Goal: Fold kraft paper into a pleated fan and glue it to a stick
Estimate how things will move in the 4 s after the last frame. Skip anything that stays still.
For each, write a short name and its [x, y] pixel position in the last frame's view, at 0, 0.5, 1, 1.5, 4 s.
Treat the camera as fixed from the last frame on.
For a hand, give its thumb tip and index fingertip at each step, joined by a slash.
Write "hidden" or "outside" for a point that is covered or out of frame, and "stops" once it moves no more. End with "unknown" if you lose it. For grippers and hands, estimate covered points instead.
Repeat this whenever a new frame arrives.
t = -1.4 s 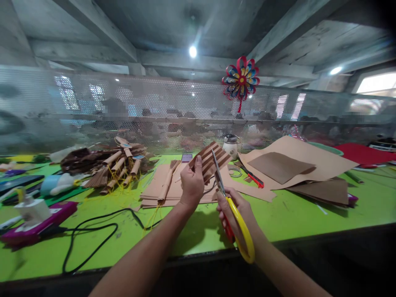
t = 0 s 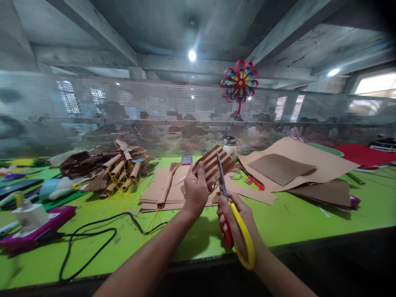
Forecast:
scissors with red and yellow handles: [228, 205] [230, 205] [231, 205] [230, 204] [251, 181]
pleated kraft paper piece: [210, 164] [215, 169] [215, 169] [215, 170] [216, 175]
left hand: [204, 164]/[207, 169] [208, 167]/[211, 169] [208, 168]/[212, 171] [208, 167]/[211, 172] [216, 172]/[216, 172]
right hand: [220, 198]/[218, 198] [222, 196]/[220, 196] [223, 196]/[220, 197] [222, 196]/[219, 197] [239, 178]/[243, 177]

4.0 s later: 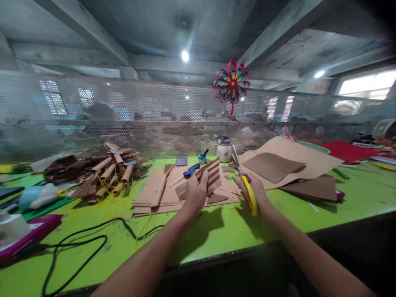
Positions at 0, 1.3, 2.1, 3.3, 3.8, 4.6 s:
scissors with red and yellow handles: [244, 180] [260, 184] stops
pleated kraft paper piece: [210, 175] [202, 172] [211, 177] stops
left hand: [210, 173]/[210, 172] [203, 181]/[201, 175] [213, 184]/[212, 178] [214, 182]/[213, 181] [212, 181]/[212, 179] [210, 183]/[213, 181]
right hand: [233, 177]/[237, 176] [222, 201]/[216, 200] [219, 173]/[218, 177] [219, 173]/[216, 178] [219, 176]/[216, 177] [218, 180]/[214, 181]

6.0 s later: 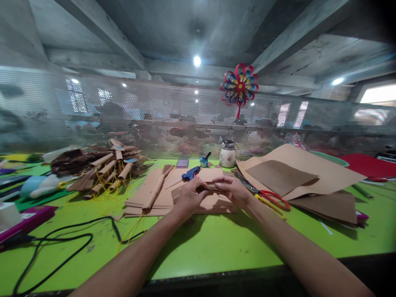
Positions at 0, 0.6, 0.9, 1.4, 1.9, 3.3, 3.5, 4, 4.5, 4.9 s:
left hand: [209, 192]/[208, 191] [209, 191]/[212, 180] [204, 191]/[211, 183] [209, 189]/[209, 188] [212, 191]/[209, 191] [204, 186]/[207, 185] [205, 186]/[207, 184] [204, 185]/[206, 185] [208, 186]/[205, 185] [211, 188]/[207, 187]

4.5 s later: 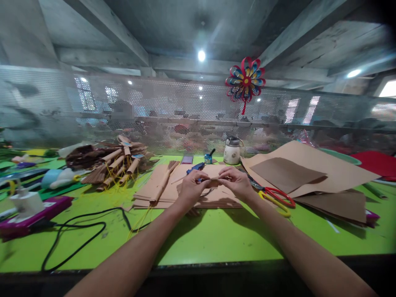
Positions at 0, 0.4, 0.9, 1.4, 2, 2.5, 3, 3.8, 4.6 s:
left hand: [212, 181]/[209, 180] [215, 183]/[211, 182] [215, 186]/[214, 178] [214, 182]/[213, 182] [214, 186]/[215, 188] [216, 187]/[217, 190] [213, 186]/[213, 190] [214, 187]/[216, 188] [209, 184]/[214, 183]
right hand: [218, 181]/[219, 180] [219, 182]/[219, 181] [219, 180]/[220, 180] [219, 181]/[219, 181] [221, 181]/[219, 171] [221, 179]/[222, 164] [231, 164]/[228, 166] [215, 185]/[216, 190] [214, 191]/[213, 177]

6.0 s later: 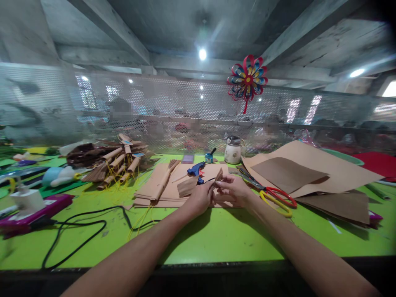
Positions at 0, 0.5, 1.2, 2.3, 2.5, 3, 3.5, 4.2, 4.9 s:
left hand: [216, 186]/[220, 187] [218, 184]/[218, 191] [219, 182]/[215, 188] [219, 186]/[220, 192] [219, 187]/[219, 196] [213, 187]/[213, 193] [208, 186]/[210, 188] [212, 189]/[215, 193] [217, 187]/[218, 190]
right hand: [217, 184]/[216, 181] [219, 180]/[220, 182] [235, 164]/[234, 170] [220, 181]/[216, 183] [219, 182]/[215, 184] [221, 180]/[216, 179] [221, 178]/[221, 180] [218, 186]/[213, 182] [220, 180]/[220, 182]

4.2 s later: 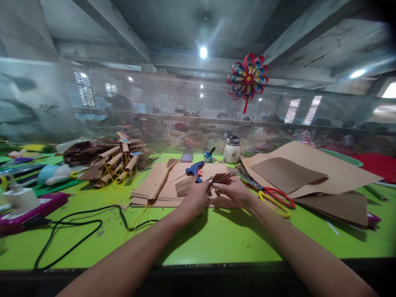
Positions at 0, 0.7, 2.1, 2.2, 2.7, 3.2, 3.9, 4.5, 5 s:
pleated kraft paper piece: [221, 178] [223, 174] [222, 173] [221, 173] [221, 172] [220, 172] [220, 174] [218, 175] [212, 182]
left hand: [210, 189]/[213, 193] [215, 187]/[216, 190] [219, 186]/[218, 185] [218, 185]/[215, 186] [219, 184]/[218, 187] [215, 186]/[215, 190] [216, 186]/[217, 193] [215, 186]/[216, 193] [211, 186]/[205, 189]
right hand: [216, 186]/[211, 182] [218, 180]/[218, 182] [219, 185]/[215, 182] [218, 184]/[214, 181] [217, 181]/[216, 182] [216, 182]/[216, 184] [216, 181]/[217, 183] [212, 186]/[213, 186] [213, 188]/[210, 193]

